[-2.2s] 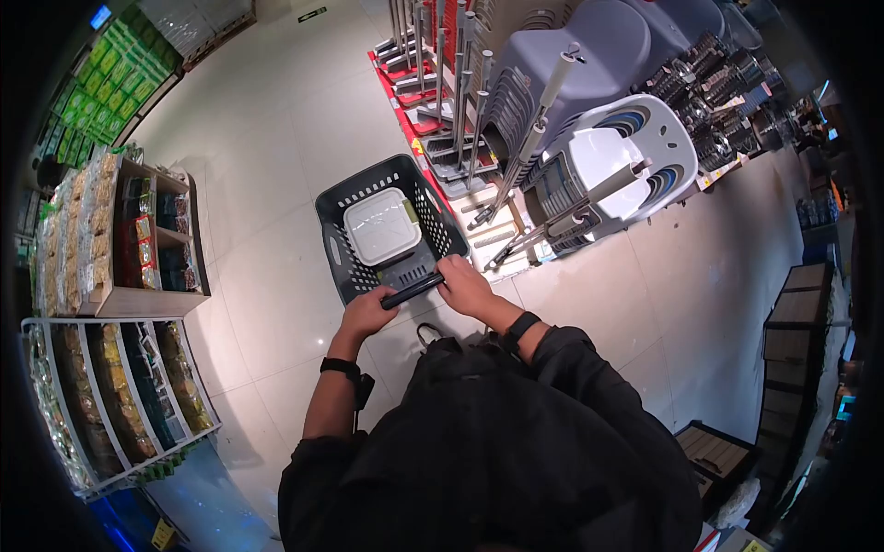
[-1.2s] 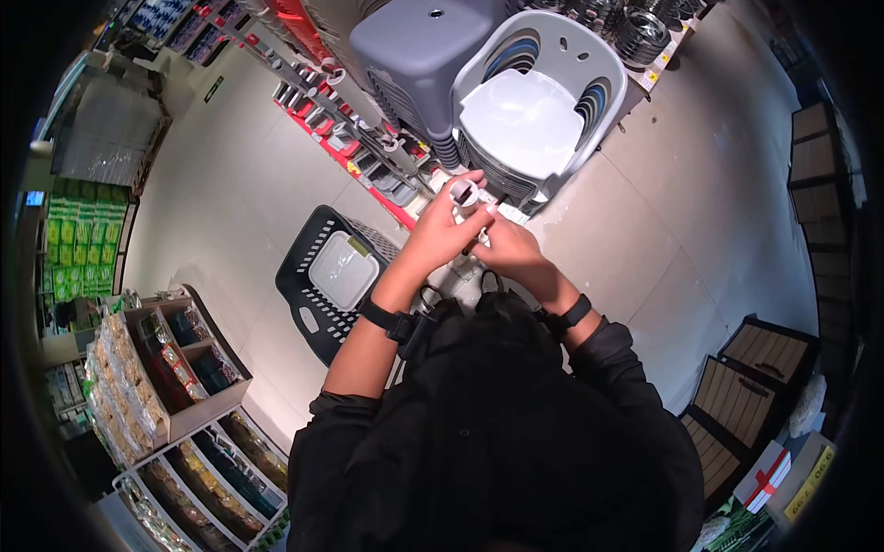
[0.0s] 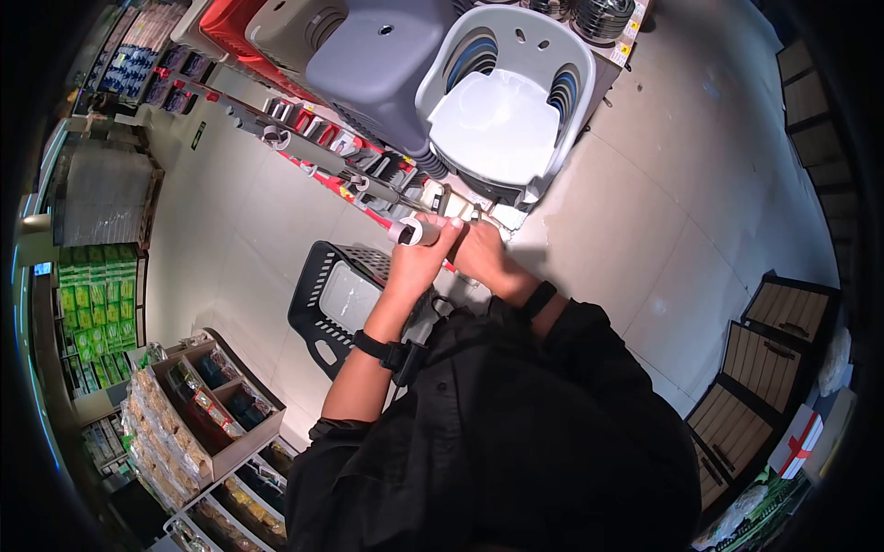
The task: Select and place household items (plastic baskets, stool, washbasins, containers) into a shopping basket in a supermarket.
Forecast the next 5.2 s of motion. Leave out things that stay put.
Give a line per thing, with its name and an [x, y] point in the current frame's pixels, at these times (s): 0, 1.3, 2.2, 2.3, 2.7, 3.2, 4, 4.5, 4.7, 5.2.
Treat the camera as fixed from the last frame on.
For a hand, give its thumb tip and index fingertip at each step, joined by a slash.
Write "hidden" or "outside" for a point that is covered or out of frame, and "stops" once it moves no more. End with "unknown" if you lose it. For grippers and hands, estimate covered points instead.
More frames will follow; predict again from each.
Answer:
dark gray wheeled shopping basket: [343, 304] [324, 333] [284, 299] [280, 293] [264, 277] [237, 262] [234, 244] [234, 244] [234, 244] [245, 252]
mop with gray foam grip: [431, 232] [479, 238] stops
mop with gray foam grip: [338, 172] [338, 172] [338, 172] [338, 172] [338, 172] [338, 172] [373, 164] [380, 160] [381, 158] [395, 176]
left hand: [459, 219]/[447, 224] [376, 389]/[367, 385] [326, 342]/[322, 337] [321, 338]/[317, 334] [299, 320]/[296, 319] [277, 294]/[277, 294] [346, 157]/[352, 128] [353, 144]/[359, 139] [352, 154]/[357, 140] [262, 278]/[256, 271]
right hand: [441, 233]/[445, 234] [394, 363]/[380, 345] [344, 314]/[336, 303] [337, 309]/[330, 299] [314, 290]/[308, 283] [288, 270]/[291, 256] [363, 177]/[382, 160] [376, 172]/[384, 166] [371, 176]/[384, 166] [292, 261]/[285, 238]

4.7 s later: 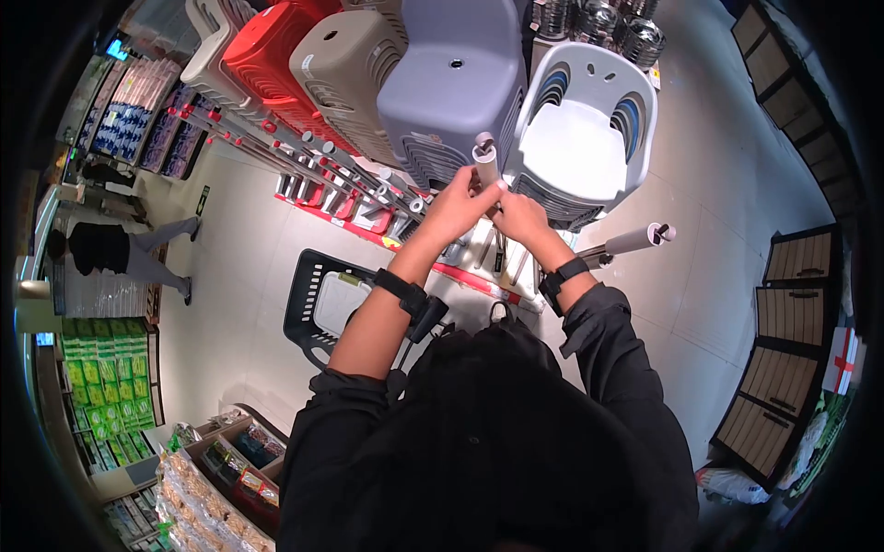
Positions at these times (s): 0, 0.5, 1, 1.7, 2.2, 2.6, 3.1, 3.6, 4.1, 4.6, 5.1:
dark gray wheeled shopping basket: [329, 304] [325, 312] [293, 324] [263, 294] [255, 279] [251, 275] [260, 266] stops
mop with gray foam grip: [490, 190] [514, 212] stops
broom with white-capped metal handle: hidden hidden hidden hidden hidden hidden [320, 178] [353, 174] [364, 175] [369, 173] [383, 188]
left hand: [502, 183]/[482, 169] [351, 340]/[333, 333] [346, 363]/[347, 368] [293, 334]/[294, 335] [273, 321]/[273, 323] [269, 315]/[273, 316] [287, 207]/[291, 183] [353, 147]/[354, 142] [354, 147]/[360, 152] [351, 141]/[353, 151] [319, 142]/[313, 136]
right hand: [490, 208]/[497, 197] [408, 312]/[396, 287] [348, 321]/[338, 313] [299, 293]/[293, 288] [282, 284]/[274, 278] [270, 279]/[263, 266] [367, 227]/[382, 212] [392, 179]/[405, 153] [361, 169]/[373, 169] [361, 165]/[372, 169] [356, 176]/[373, 175]

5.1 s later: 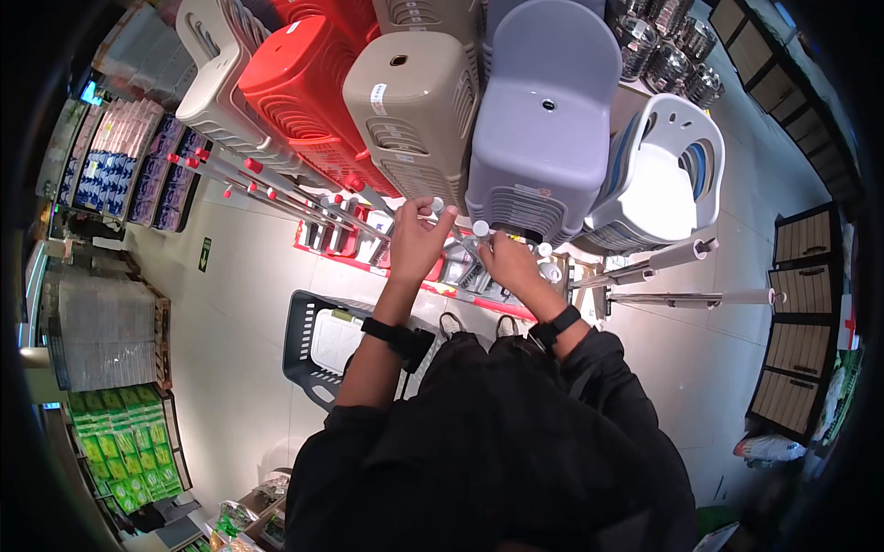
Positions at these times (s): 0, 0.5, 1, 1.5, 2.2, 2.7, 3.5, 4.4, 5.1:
dark gray wheeled shopping basket: [329, 345] [329, 345] [329, 345] [327, 353] [317, 356] [303, 347] [281, 334] [270, 325] [254, 299]
left hand: [454, 210]/[425, 196] [463, 203]/[445, 205] [467, 207]/[449, 210] [364, 369]/[334, 362] [348, 395]/[344, 392] [322, 382]/[319, 383] [288, 367]/[287, 371] [266, 354]/[263, 349] [282, 175]/[281, 163]
right hand: [481, 245]/[496, 241] [452, 244]/[461, 212] [455, 231]/[464, 217] [414, 330]/[411, 305] [353, 370]/[336, 351] [327, 359]/[312, 342] [291, 348]/[279, 331] [275, 328]/[273, 304] [328, 208]/[335, 187]

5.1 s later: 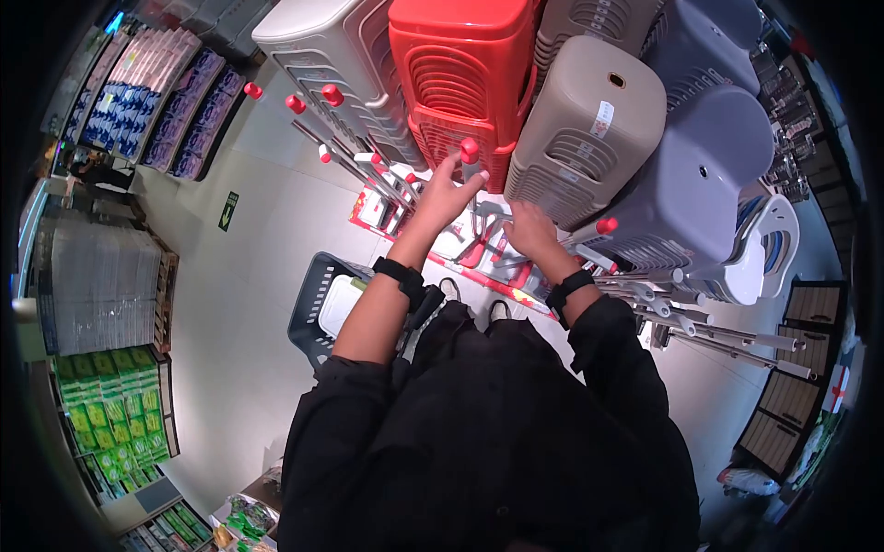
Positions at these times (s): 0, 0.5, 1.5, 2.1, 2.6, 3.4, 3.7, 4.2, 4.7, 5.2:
dark gray wheeled shopping basket: [326, 306] [326, 306] [326, 306] [326, 306] [326, 306] [326, 306] [326, 306] [341, 318] [321, 322] [301, 306]
red-tipped flat mop: [573, 239] [573, 239] [573, 239] [573, 239] [575, 251] [563, 246] [555, 248] stops
left hand: [482, 170]/[459, 145] [485, 175]/[467, 184] [486, 180]/[470, 177] [486, 223]/[467, 213] [605, 251]/[595, 225] [593, 251]/[574, 224] [482, 264]/[460, 234] [382, 375]/[360, 358] [360, 383]/[355, 379] [335, 362]/[329, 356]
right hand: [505, 220]/[513, 194] [499, 216]/[507, 208] [497, 218]/[505, 207] [584, 281]/[586, 284] [599, 274]/[601, 262] [591, 267]/[594, 256] [568, 278]/[582, 255] [425, 331]/[411, 301] [376, 355]/[367, 345] [351, 332]/[344, 322]

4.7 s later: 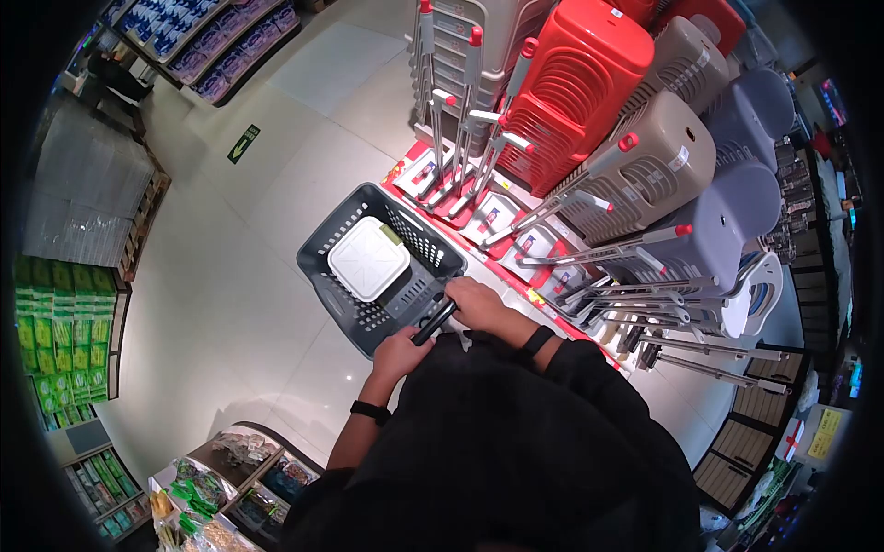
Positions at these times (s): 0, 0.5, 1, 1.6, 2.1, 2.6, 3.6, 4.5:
dark gray wheeled shopping basket: [380, 266] [361, 242] [339, 222] [303, 196] [300, 164] [293, 144] [285, 121] [311, 91]
left hand: [433, 336]/[417, 333] [407, 308]/[391, 303] [380, 277]/[366, 275] [336, 237]/[328, 234] [310, 213]/[304, 213] [294, 191]/[290, 190] [287, 155]/[288, 148] [446, 49]/[442, 52]
right hand: [456, 308]/[450, 295] [432, 279]/[427, 266] [404, 246]/[401, 235] [366, 211]/[361, 201] [339, 193]/[338, 181] [323, 177]/[321, 164] [345, 146]/[362, 124] [444, 110]/[461, 107]

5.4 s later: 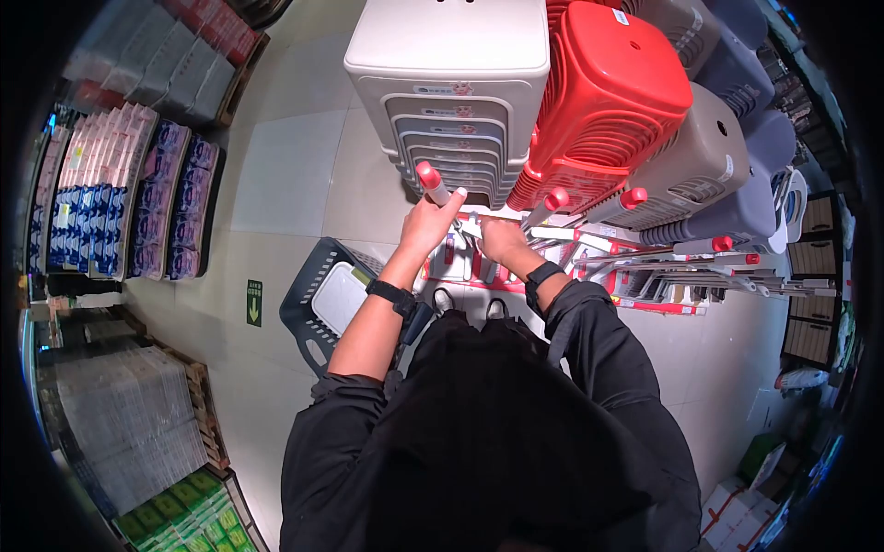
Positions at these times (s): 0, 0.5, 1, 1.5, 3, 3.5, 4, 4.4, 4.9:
red-tipped flat mop: [453, 215] [445, 210] [444, 207] stops
red-tipped flat mop: [587, 219] [587, 219] [587, 219] [587, 219] [587, 219] [587, 219] [587, 219] [568, 230] [559, 232]
left hand: [463, 189]/[447, 196] [448, 204]/[426, 198] [553, 225]/[537, 199] [547, 232]/[526, 220] [448, 227]/[435, 218] [453, 210]/[438, 217] [538, 257]/[529, 245] [609, 220]/[593, 189] [603, 220]/[586, 210]
right hand: [485, 237]/[490, 222] [529, 255]/[535, 240] [565, 246]/[571, 223] [561, 239]/[560, 236] [557, 281]/[564, 263] [562, 293]/[566, 278] [595, 269]/[605, 254] [604, 260]/[610, 240] [602, 250]/[601, 242]

